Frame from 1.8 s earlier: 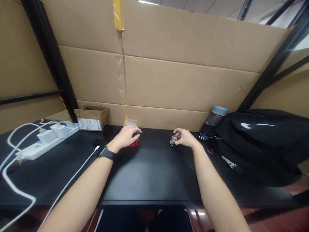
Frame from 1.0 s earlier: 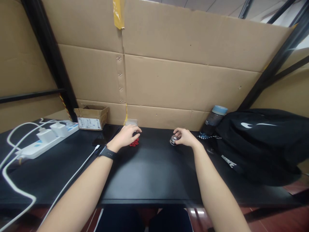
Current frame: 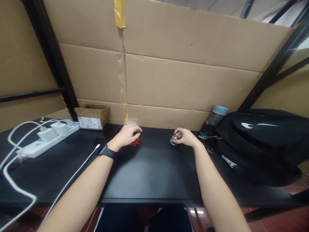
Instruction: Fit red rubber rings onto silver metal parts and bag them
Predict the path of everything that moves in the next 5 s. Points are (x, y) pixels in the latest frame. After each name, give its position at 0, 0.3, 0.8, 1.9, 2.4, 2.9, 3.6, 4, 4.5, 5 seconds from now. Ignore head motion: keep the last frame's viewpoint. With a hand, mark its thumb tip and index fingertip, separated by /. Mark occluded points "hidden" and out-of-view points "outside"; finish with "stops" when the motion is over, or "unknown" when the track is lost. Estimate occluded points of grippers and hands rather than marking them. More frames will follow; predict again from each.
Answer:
left hand: (140, 134)/(142, 132) (139, 134)/(142, 133) (139, 134)/(142, 132) (137, 134)/(141, 132) (138, 134)/(142, 132) (138, 134)/(141, 132) (138, 134)/(142, 133) (138, 134)/(142, 133) (144, 135)/(147, 136) (157, 158)/(160, 160)
right hand: (176, 143)/(175, 135) (176, 142)/(175, 135) (175, 142)/(175, 136) (175, 143)/(175, 137) (175, 143)/(175, 137) (175, 143)/(175, 137) (175, 145)/(174, 138) (171, 140)/(169, 138) (170, 140)/(169, 139) (172, 146)/(169, 142)

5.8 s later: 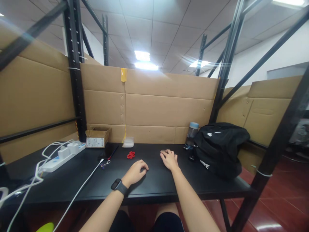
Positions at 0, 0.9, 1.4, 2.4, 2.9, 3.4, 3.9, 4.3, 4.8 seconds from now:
right hand: (162, 153)/(161, 152) (161, 155)/(160, 151) (161, 155)/(161, 151) (161, 155)/(161, 151) (162, 156)/(161, 151) (168, 155)/(161, 150) stops

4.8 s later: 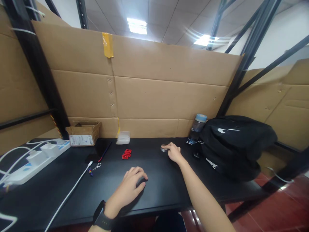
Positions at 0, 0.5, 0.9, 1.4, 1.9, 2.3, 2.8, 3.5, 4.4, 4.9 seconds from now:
silver metal disc: (164, 148) (164, 149) (163, 151) (163, 147) (163, 147) (163, 147) (164, 147) (149, 145) (143, 148) (144, 149)
small red rubber piece: hidden hidden hidden hidden hidden (134, 152) (139, 156) (139, 149) (142, 152) (143, 155)
left hand: (143, 184)/(147, 181) (139, 172)/(143, 168) (126, 149)/(127, 148) (126, 151)/(127, 151) (126, 150)/(126, 151) (131, 150)/(133, 151) (137, 154)/(139, 156) (138, 148)/(139, 149) (140, 150)/(142, 151) (140, 152)/(142, 152)
right hand: (171, 152)/(162, 148) (166, 154)/(161, 144) (164, 151)/(159, 143) (165, 150)/(160, 145) (164, 150)/(161, 145) (164, 150)/(161, 145) (166, 151)/(163, 146) (151, 150)/(152, 142) (143, 156)/(146, 150) (143, 158)/(146, 154)

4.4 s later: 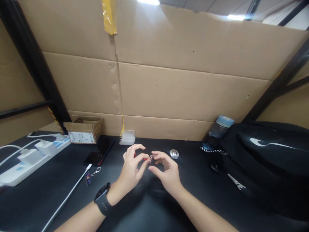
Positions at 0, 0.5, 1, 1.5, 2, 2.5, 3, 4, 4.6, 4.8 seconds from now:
silver metal disc: (151, 160) (152, 161) (152, 161) (149, 164) (157, 173) (159, 178) stops
silver metal disc: (174, 153) (174, 153) (174, 153) (174, 153) (174, 153) (173, 153) (174, 152) (149, 160) (149, 161) (149, 163)
small red rubber piece: (149, 160) (150, 163) (152, 166) (151, 167) (159, 174) (161, 178) (161, 178) hidden hidden hidden
small red rubber piece: hidden hidden hidden hidden hidden hidden (140, 156) (147, 159) (150, 161) (150, 164)
left hand: (146, 159)/(149, 159) (147, 161)/(149, 162) (148, 163)/(150, 164) (150, 170)/(152, 161) (129, 153)/(133, 152) (132, 159)/(132, 160) (138, 157)/(138, 157) (146, 159)/(149, 160) stops
right hand: (150, 168)/(154, 159) (150, 171)/(154, 165) (155, 166)/(153, 166) (155, 166)/(153, 167) (159, 166)/(159, 168) (175, 156)/(173, 149) (175, 155)/(172, 150) (149, 169)/(153, 161) (154, 163)/(151, 163) (154, 164)/(153, 164)

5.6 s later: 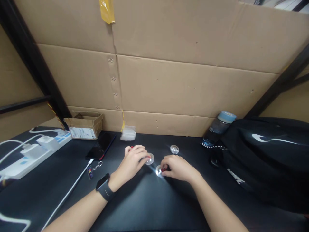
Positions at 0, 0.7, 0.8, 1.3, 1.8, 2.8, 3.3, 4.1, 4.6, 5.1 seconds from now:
silver metal disc: (160, 171) (154, 157) (154, 157) (155, 157) (159, 154) (170, 165) (173, 165) (162, 162) hidden hidden
silver metal disc: (150, 159) (152, 157) (152, 157) (154, 157) (158, 153) (168, 165) (171, 165) (161, 162) hidden hidden
small red rubber piece: (162, 170) (156, 157) (157, 157) (158, 158) (162, 154) (171, 165) (175, 166) hidden hidden hidden
small red rubber piece: (149, 159) (149, 156) (149, 156) (150, 156) (153, 152) hidden hidden hidden hidden hidden
small clear plastic bag: hidden hidden hidden hidden hidden (158, 168) (158, 161) (158, 160) (157, 163) (156, 158)
left hand: (149, 158)/(151, 158) (150, 156)/(150, 157) (151, 156)/(151, 157) (146, 153)/(147, 152) (124, 141)/(126, 138) (152, 170)/(157, 174) (158, 181)/(166, 172) (158, 182)/(166, 173) (149, 165)/(154, 165) (148, 161)/(149, 163)
right hand: (165, 173)/(163, 171) (155, 158)/(156, 159) (155, 158)/(156, 157) (153, 164)/(153, 152) (158, 159)/(158, 147) (170, 174)/(161, 159) (173, 175)/(168, 162) (166, 163)/(162, 156) (164, 160)/(162, 155) (163, 161)/(163, 162)

